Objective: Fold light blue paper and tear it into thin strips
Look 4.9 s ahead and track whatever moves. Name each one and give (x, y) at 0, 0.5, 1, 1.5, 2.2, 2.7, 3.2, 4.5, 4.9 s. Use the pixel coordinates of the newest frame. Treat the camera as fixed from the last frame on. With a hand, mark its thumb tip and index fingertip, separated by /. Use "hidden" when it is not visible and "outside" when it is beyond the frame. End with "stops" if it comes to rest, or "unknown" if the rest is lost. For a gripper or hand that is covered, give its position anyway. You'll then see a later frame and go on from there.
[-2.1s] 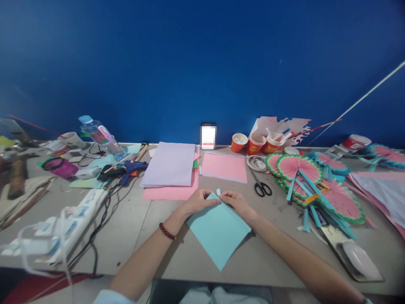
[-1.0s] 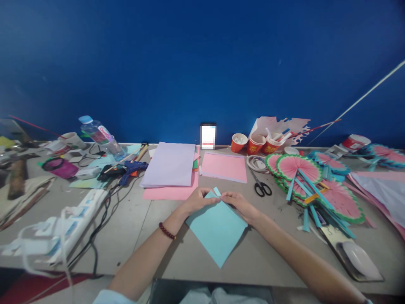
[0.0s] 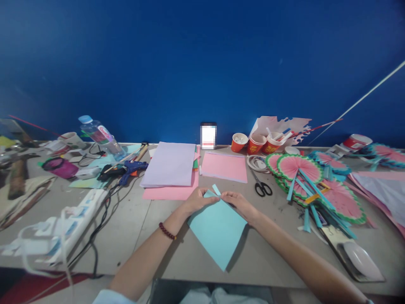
light blue paper sheet: (219, 230) (219, 229) (219, 228) (219, 226) (217, 226) (218, 225) (218, 224) (208, 191) (206, 183)
thin light blue paper strip: (216, 190) (216, 190) (216, 188) (218, 187) (216, 187) (216, 189) (217, 186) (231, 179) (228, 185)
right hand: (221, 197)/(222, 200) (221, 196)/(222, 198) (221, 196)/(222, 200) (222, 194)/(222, 198) (223, 195)/(224, 198) (225, 195)/(227, 200) (225, 194)/(227, 197) (228, 187)/(230, 190) (225, 189)/(228, 191)

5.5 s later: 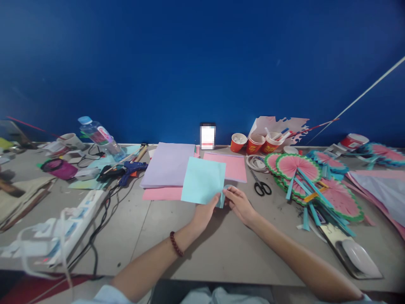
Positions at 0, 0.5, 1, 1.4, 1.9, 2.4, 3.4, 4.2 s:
thin light blue paper strip: (225, 189) (228, 182) (227, 183) (227, 185) (227, 182) (226, 189) (226, 202) (218, 202)
left hand: (218, 194)/(217, 197) (218, 194)/(216, 196) (217, 192)/(215, 193) (216, 192)/(211, 187) stops

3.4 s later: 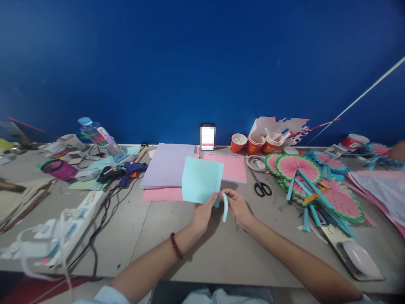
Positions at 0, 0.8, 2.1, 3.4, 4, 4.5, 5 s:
light blue paper sheet: (202, 180) (199, 181) (200, 177) (198, 176) (197, 176) (193, 176) (198, 176)
thin light blue paper strip: (225, 203) (218, 203) (221, 203) (218, 207) (223, 206) (223, 208) (236, 191)
right hand: (220, 195)/(221, 195) (220, 195)/(221, 197) (219, 197)/(221, 198) (215, 202)/(218, 201) (214, 203)/(215, 201) (214, 204)/(216, 204) (232, 184)/(235, 190)

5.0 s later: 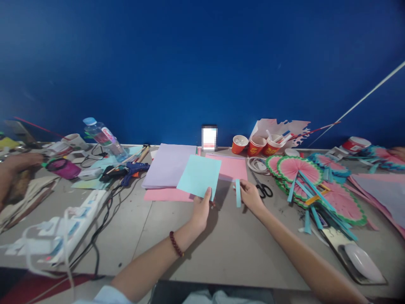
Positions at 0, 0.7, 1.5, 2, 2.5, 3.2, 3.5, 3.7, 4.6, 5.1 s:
light blue paper sheet: (200, 177) (207, 177) (218, 180) (216, 181) (218, 183) (218, 181) (222, 182) (228, 181) (219, 230) (220, 230)
thin light blue paper strip: (238, 192) (235, 178) hidden hidden (230, 179) stops
left hand: (210, 188)/(212, 197) (211, 189)/(210, 194) (217, 193)/(216, 198) (217, 192)/(217, 196) (224, 199)/(223, 197) (217, 190)/(221, 201) (221, 193)/(221, 193) (221, 193)/(219, 193) (220, 202)/(221, 208) (219, 204)/(221, 209)
right hand: (234, 184)/(237, 190) (236, 186)/(237, 178) (233, 196)/(224, 191) (231, 195)/(224, 194) (231, 194)/(226, 193) (231, 195)/(225, 191) (227, 200)/(222, 195) (226, 205)/(220, 197) (224, 200)/(222, 200) (226, 204)/(224, 204)

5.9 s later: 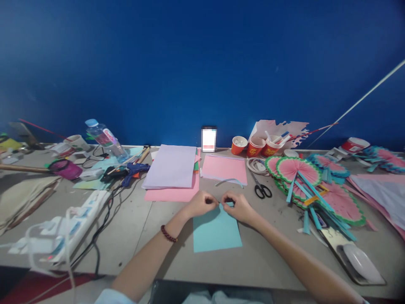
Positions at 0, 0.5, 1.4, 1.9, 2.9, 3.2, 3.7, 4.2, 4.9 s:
light blue paper sheet: (216, 229) (213, 226) (214, 221) (217, 227) (217, 229) (218, 228) (224, 224) (231, 219) (240, 212)
right hand: (226, 205)/(223, 205) (228, 204)/(226, 205) (231, 197)/(232, 198) (223, 199)/(223, 200) (222, 200)/(222, 202) (224, 199)/(224, 201) (228, 195)/(228, 197) (232, 191)/(233, 193) (241, 184)/(241, 186)

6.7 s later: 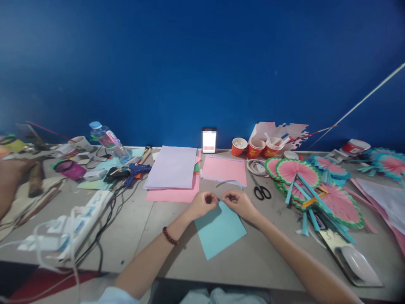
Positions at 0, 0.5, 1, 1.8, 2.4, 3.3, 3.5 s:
light blue paper sheet: (220, 230) (228, 217) (235, 207) (224, 220) (223, 225) (221, 223) (220, 222)
left hand: (216, 204)/(217, 204) (213, 201)/(214, 201) (210, 197)/(210, 196) (220, 200)/(221, 200) (221, 202)/(221, 204) (218, 201)/(218, 203) (216, 200)/(217, 201)
right hand: (224, 200)/(223, 201) (232, 191)/(233, 192) (241, 183)/(242, 184) (226, 198)/(225, 195) (227, 203)/(225, 203) (231, 201)/(228, 200) (234, 199)/(231, 198)

